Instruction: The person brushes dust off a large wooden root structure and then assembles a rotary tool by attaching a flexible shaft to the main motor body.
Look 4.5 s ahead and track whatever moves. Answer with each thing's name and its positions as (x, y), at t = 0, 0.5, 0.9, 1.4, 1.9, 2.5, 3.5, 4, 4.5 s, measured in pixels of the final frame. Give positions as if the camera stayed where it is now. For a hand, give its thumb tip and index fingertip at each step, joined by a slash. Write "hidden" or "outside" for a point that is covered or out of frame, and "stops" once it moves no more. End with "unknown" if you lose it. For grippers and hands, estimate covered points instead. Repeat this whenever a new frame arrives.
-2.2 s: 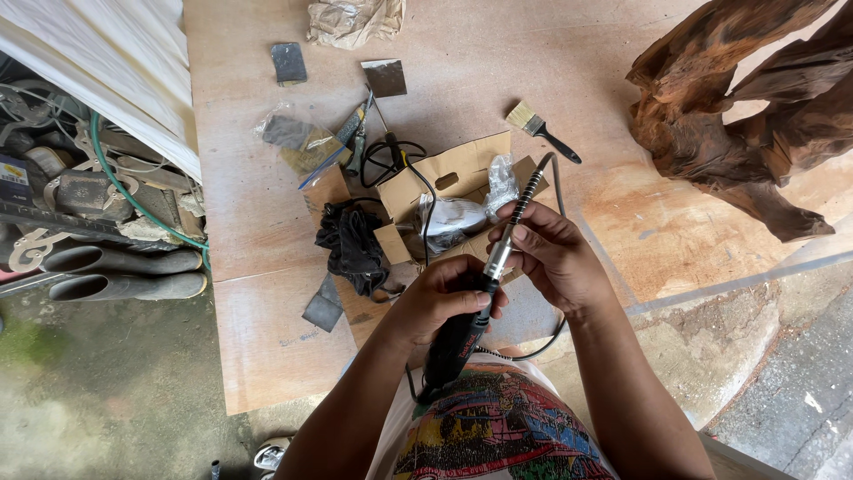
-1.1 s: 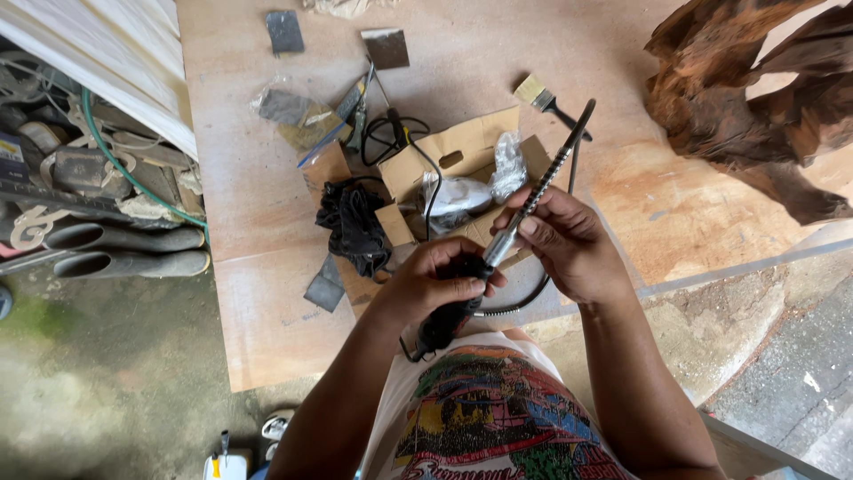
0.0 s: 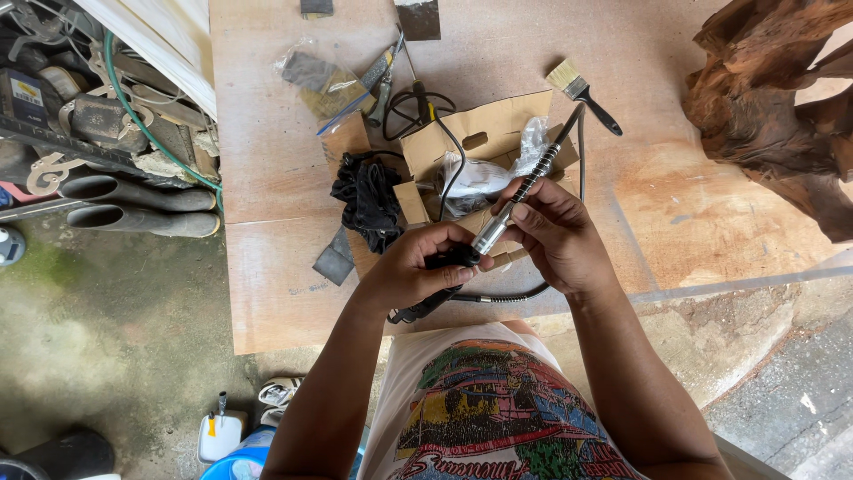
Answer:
black rotary tool: (437, 283) (448, 275) (445, 284) (445, 297) (439, 283) (428, 285) (449, 283) (457, 278) (441, 285)
black flexible shaft with metal connector: (536, 173) (550, 172) (551, 172) (557, 180) (535, 156) (490, 172) (480, 184) stops
small black nose cap: (471, 256) (481, 255) (480, 254) (484, 256) (467, 244) (449, 247) (479, 240) (489, 242) (469, 257)
left hand: (475, 282)/(483, 258) (482, 284)/(490, 256) (486, 281)/(495, 256) (490, 280)/(501, 256) (470, 268)/(477, 243) (453, 274)/(458, 242) (494, 295)/(477, 269) (477, 297)/(465, 274) (462, 313)/(460, 289)
right hand: (516, 211)/(506, 202) (528, 210)/(518, 200) (525, 212)/(515, 201) (530, 221)/(521, 209) (513, 196)/(509, 190) (474, 212)/(481, 209) (476, 243)/(476, 242) (466, 241)/(490, 271) (472, 282)/(461, 246)

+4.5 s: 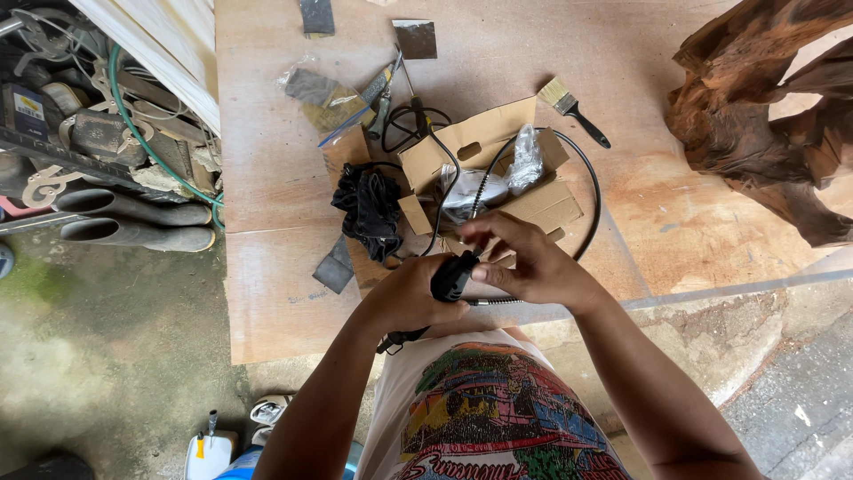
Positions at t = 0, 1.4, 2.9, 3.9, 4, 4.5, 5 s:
black rotary tool: (444, 287) (446, 284) (461, 267) (395, 261) (391, 255) (413, 257) (419, 246)
small black nose cap: (472, 257) (471, 253) (486, 231) (416, 152) (412, 153) (456, 195) (454, 162)
left hand: (465, 313)/(462, 291) (461, 311)/(457, 287) (482, 284)/(474, 249) (421, 262)/(409, 254) (419, 258)/(407, 251) (436, 263)/(427, 254) (440, 253)/(430, 242)
right hand: (475, 282)/(463, 247) (468, 265)/(460, 251) (489, 234)/(484, 236) (425, 166)/(408, 150) (425, 167)/(406, 152) (467, 204)/(449, 197) (468, 180)/(449, 165)

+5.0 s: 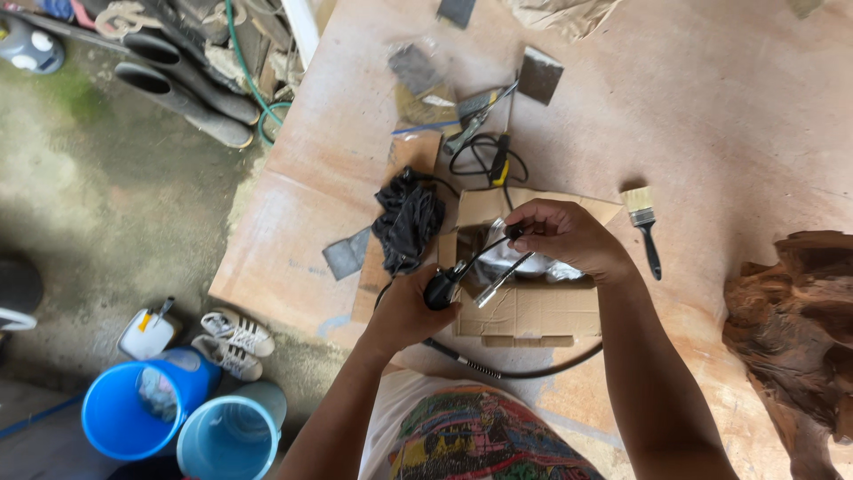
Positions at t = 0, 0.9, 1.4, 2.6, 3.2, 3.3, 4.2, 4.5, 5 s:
black rotary tool: (439, 291) (445, 262) (448, 272) (473, 377) (466, 375) (466, 374) (467, 381) (482, 386) (484, 387)
black flexible shaft with metal connector: (508, 273) (508, 273) (524, 260) (590, 289) (601, 296) (602, 295) (611, 299) (588, 293) (596, 292)
small black nose cap: (514, 231) (538, 159) stops
left hand: (454, 309)/(450, 292) (467, 283)/(450, 277) (469, 287)/(453, 286) (509, 384)/(511, 369) (503, 385)/(502, 356) (503, 386)/(503, 358) (505, 392)/(500, 365) (528, 399)/(512, 374) (531, 400)/(510, 376)
right hand: (518, 256)/(508, 230) (535, 179)/(528, 163) (542, 261)/(540, 248) (577, 307)/(566, 285) (564, 315)/(562, 293) (566, 317)/(563, 296) stops

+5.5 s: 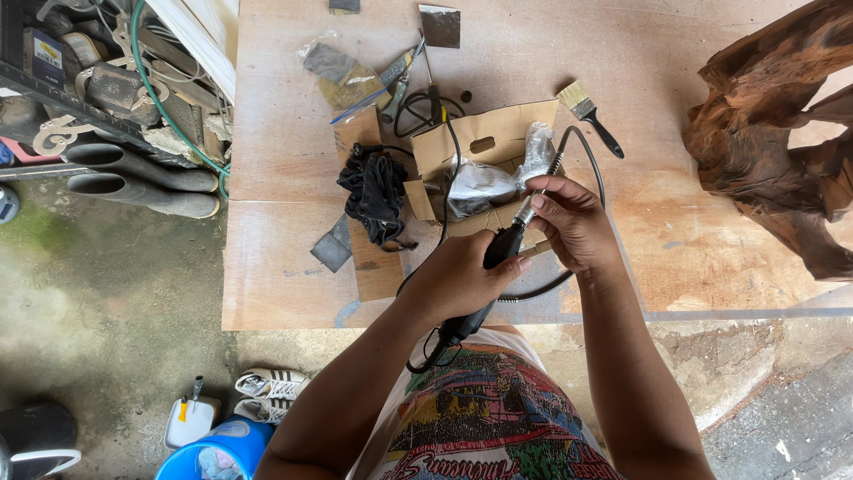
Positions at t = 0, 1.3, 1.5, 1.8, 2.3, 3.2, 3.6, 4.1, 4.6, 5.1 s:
black rotary tool: (481, 283) (462, 264) (460, 262) (448, 249) (424, 276) (432, 296) (407, 289) (409, 291) (415, 302) (423, 308)
black flexible shaft with metal connector: (554, 164) (550, 169) (550, 168) (517, 159) (520, 149) (511, 152) (503, 150) (501, 152) (498, 158) (496, 167)
left hand: (521, 268)/(501, 264) (486, 276)/(477, 249) (482, 274)/(475, 246) (463, 260)/(454, 229) (445, 271)/(455, 235) (461, 244)/(473, 237) (446, 236)/(455, 238) (449, 237)/(454, 240) (452, 243)/(455, 247) (454, 254)/(456, 262)
right hand: (536, 206)/(532, 193) (514, 221)/(509, 204) (511, 222)/(509, 208) (491, 201)/(494, 190) (498, 184)/(502, 175) (492, 190)/(487, 185) (481, 186)/(477, 180) (479, 188)/(473, 182) (501, 187)/(516, 174) (458, 238)/(458, 238)

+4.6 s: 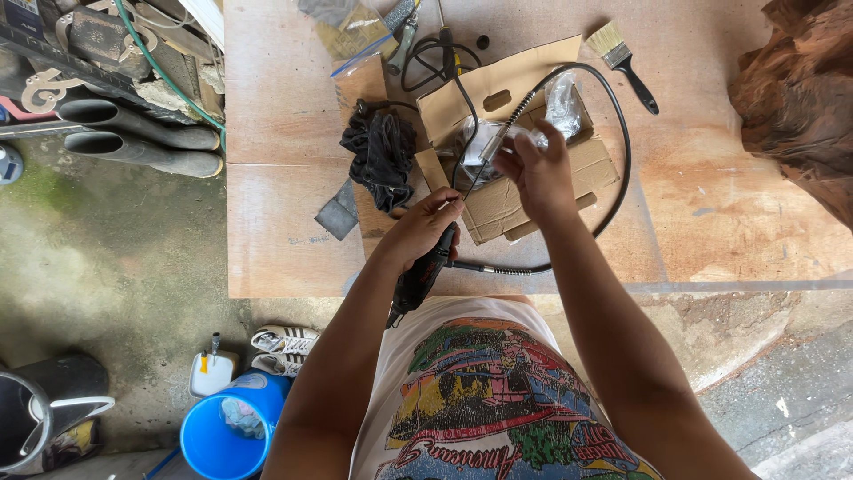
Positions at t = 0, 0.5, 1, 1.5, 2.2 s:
black rotary tool: (424, 271) (432, 276) (442, 281) (446, 276) (447, 273)
left hand: (464, 209)/(467, 213) (466, 220)/(468, 228) (470, 237)/(474, 233) (470, 234)/(473, 228) (466, 221)/(474, 227)
right hand: (519, 146)/(537, 131) (470, 202)/(470, 202) (476, 204)/(475, 202) (471, 210)/(469, 211) (473, 209)/(470, 210)

